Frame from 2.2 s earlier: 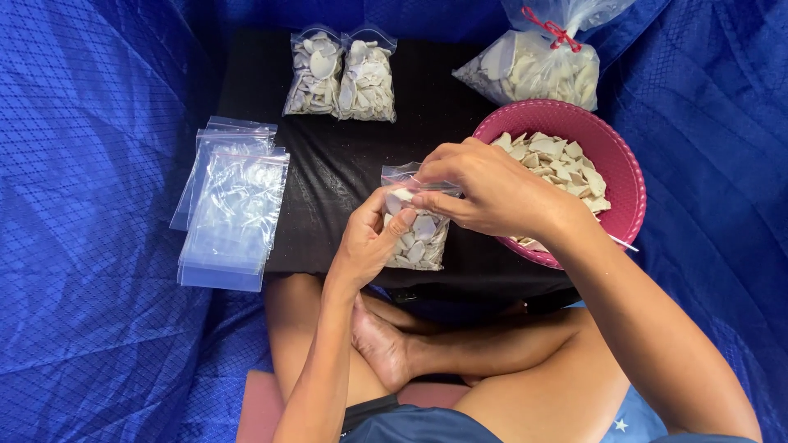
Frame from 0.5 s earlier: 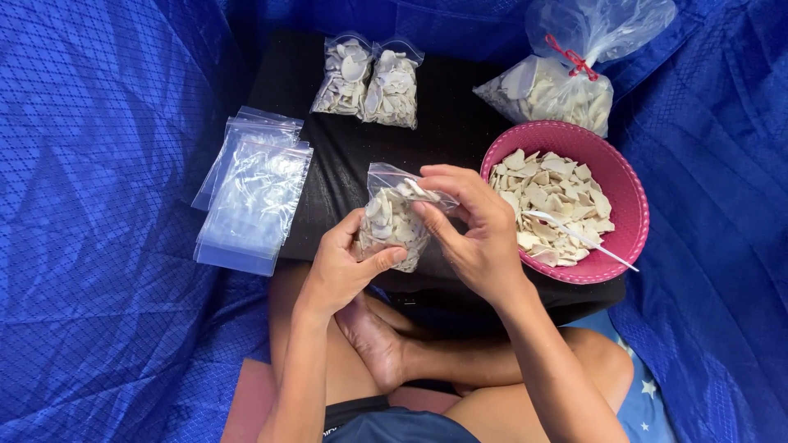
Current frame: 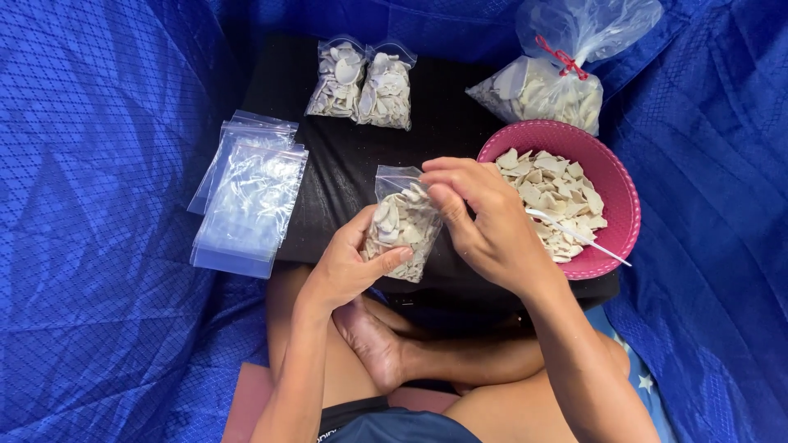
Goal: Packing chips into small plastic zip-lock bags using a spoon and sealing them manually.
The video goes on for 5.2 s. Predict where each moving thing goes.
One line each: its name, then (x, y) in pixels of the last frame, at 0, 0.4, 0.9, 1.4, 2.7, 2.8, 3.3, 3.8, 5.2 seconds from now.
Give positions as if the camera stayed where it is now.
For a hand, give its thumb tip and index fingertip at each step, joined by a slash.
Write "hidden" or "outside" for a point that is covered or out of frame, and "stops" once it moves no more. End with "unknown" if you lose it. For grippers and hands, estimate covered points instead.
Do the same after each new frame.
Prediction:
small zip-lock bag of chips: (404, 225) (407, 233) (419, 241) (422, 238) (410, 198) (417, 198) (383, 215) (369, 221) (398, 220)
left hand: (418, 254)/(408, 215) (413, 264)/(411, 209) (425, 272)/(421, 211) (426, 270)/(423, 211) (377, 212)/(365, 170) (384, 216)/(355, 170) (375, 239)/(354, 208) (360, 225)/(324, 200) (397, 229)/(393, 186)
right hand: (434, 187)/(421, 188) (439, 210)/(438, 205) (437, 200)/(432, 200) (427, 186)/(427, 200) (384, 225)/(393, 188) (391, 223)/(395, 192) (413, 218)/(435, 170) (411, 215)/(418, 198) (434, 200)/(433, 197)

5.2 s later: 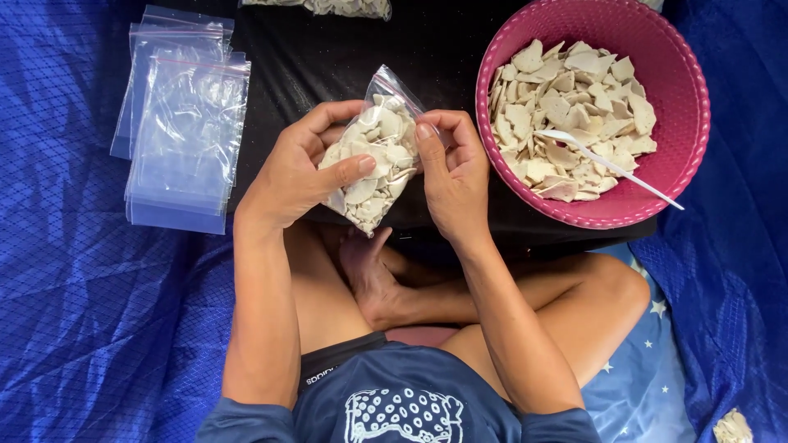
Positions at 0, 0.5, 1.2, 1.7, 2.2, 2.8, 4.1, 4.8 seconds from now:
small zip-lock bag of chips: (374, 154) (367, 140) (363, 142) (360, 141) (362, 141) (379, 123) (416, 151) (417, 150)
white plastic spoon: (606, 162) (606, 162) (606, 162) (606, 162) (606, 162) (606, 162) (682, 176) (584, 137)
left hand: (373, 166)/(367, 107) (365, 157)/(354, 99) (364, 160)/(350, 101) (362, 160)/(347, 99) (360, 157)/(352, 104) (387, 132)/(381, 105) (429, 149)/(425, 145) (427, 145)/(429, 140)
right hand: (420, 125)/(418, 120) (419, 124)/(415, 121) (418, 125)/(411, 122) (416, 126)/(410, 122) (419, 129)/(413, 127) (538, 151)/(560, 113) (704, 179)/(703, 206) (566, 138)/(561, 159)

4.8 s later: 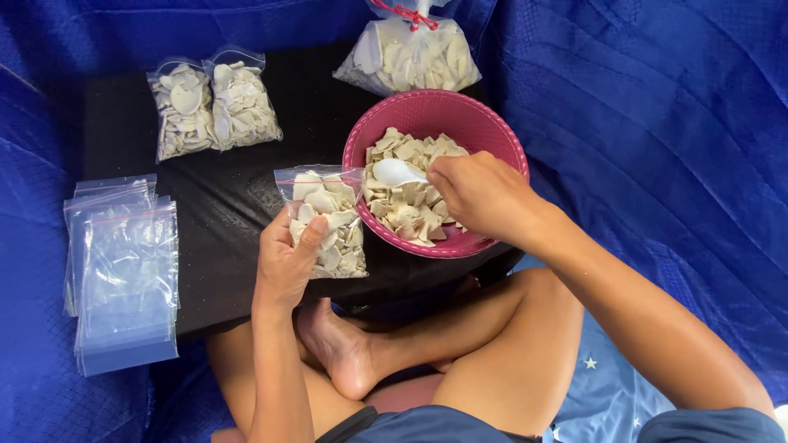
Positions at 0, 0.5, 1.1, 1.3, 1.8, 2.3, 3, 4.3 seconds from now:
small zip-lock bag of chips: (324, 223) (319, 225) (333, 231) (327, 230) (318, 227) (342, 222) (342, 240) (335, 241)
white plastic spoon: (421, 180) (447, 194) (448, 133) (430, 157) (412, 168) stops
left hand: (329, 217)/(332, 212) (305, 215)/(317, 190) (335, 230)/(337, 215) (329, 228)/(331, 215) (318, 218)/(324, 220) (346, 216)/(347, 206) (352, 244)/(338, 199) (354, 238)/(328, 195)
right hand: (436, 177)/(444, 192) (470, 189)/(478, 204) (470, 134)/(469, 141) (454, 154)/(451, 157) (414, 246)/(421, 238) (394, 177)/(400, 173) (337, 199)/(344, 200) (316, 226)/(312, 212)

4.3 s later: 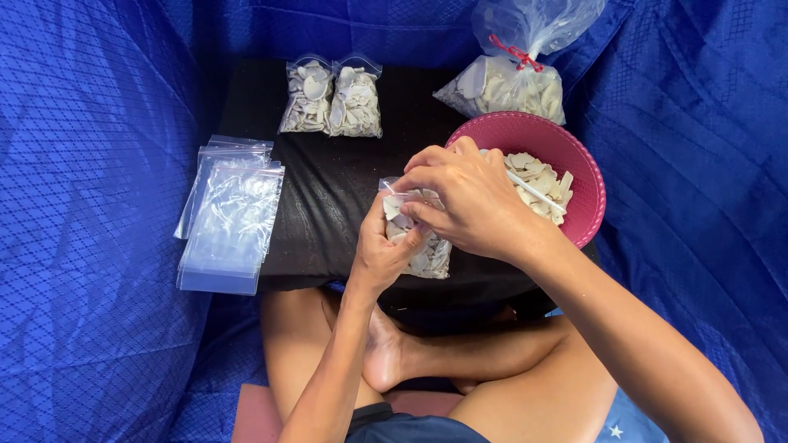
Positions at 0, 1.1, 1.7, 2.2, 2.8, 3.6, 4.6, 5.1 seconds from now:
small zip-lock bag of chips: (416, 229) (381, 209) (381, 208) (376, 204) (376, 206) (367, 203) (373, 218) (372, 211)
left hand: (432, 231)/(416, 191) (381, 190)/(380, 186) (394, 204)/(381, 186) (386, 198)/(377, 186) (386, 200)/(377, 187) (373, 168)/(356, 149) (374, 177)/(383, 174) (352, 162)/(352, 158)
right hand: (409, 210)/(406, 199) (366, 227)/(378, 176) (403, 199)/(392, 191) (400, 199)/(396, 182) (398, 201)/(394, 180) (370, 231)/(380, 186) stops

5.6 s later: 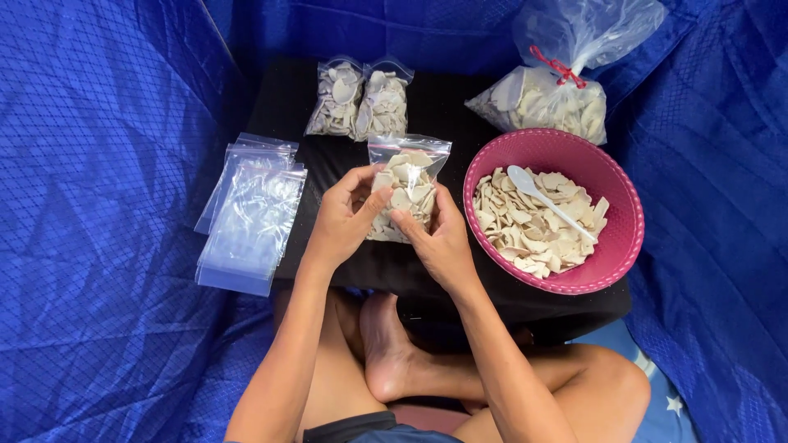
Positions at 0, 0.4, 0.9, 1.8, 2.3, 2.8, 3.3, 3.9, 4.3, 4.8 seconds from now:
small zip-lock bag of chips: (405, 188) (453, 104) (445, 126) (437, 117) stops
left hand: (393, 192)/(390, 172) (386, 94)/(381, 72) (409, 121)/(403, 94) (406, 105)/(400, 81) (443, 156)/(447, 122) (374, 167)/(370, 133) (348, 152)/(354, 132) (328, 155)/(368, 198) (332, 157)/(370, 181) (368, 160)/(358, 116)
right hand: (386, 214)/(409, 176) (448, 100)/(477, 88) (445, 118)/(469, 104) (431, 118)/(455, 88) (434, 127)/(427, 101) (368, 182)/(351, 149) (426, 181)/(425, 151) (420, 184)/(411, 182) (443, 181)/(424, 200) (424, 170)/(425, 125)

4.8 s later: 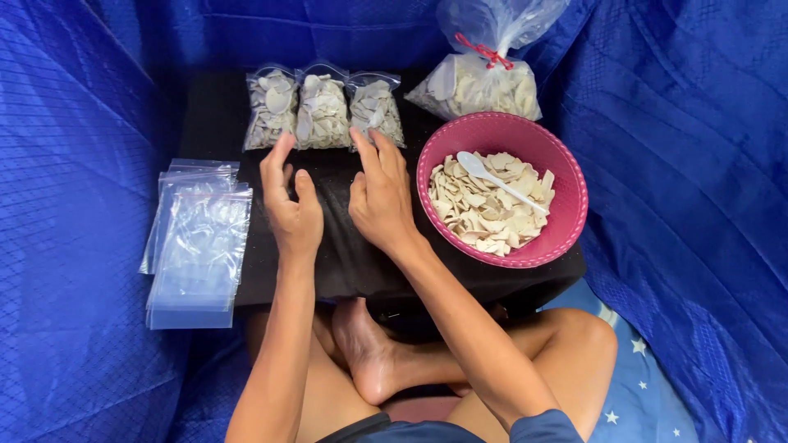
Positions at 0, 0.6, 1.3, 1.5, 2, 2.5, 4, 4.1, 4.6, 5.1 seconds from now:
left hand: (305, 174)/(284, 132) (344, 137)/(322, 111) (292, 128)/(262, 102) (291, 130)/(254, 103) (288, 129)/(249, 103) (288, 132)/(251, 106) (284, 140)/(262, 110) (284, 143)/(265, 112) (311, 150)/(297, 114) (312, 155)/(296, 115)
right hand: (364, 174)/(355, 129) (367, 151)/(369, 117) (359, 155)/(362, 120) (326, 146)/(323, 106) (336, 144)/(334, 102) (353, 138)/(354, 106) (357, 152)/(351, 115) (359, 152)/(353, 115) (344, 154)/(341, 124) (352, 141)/(354, 110)

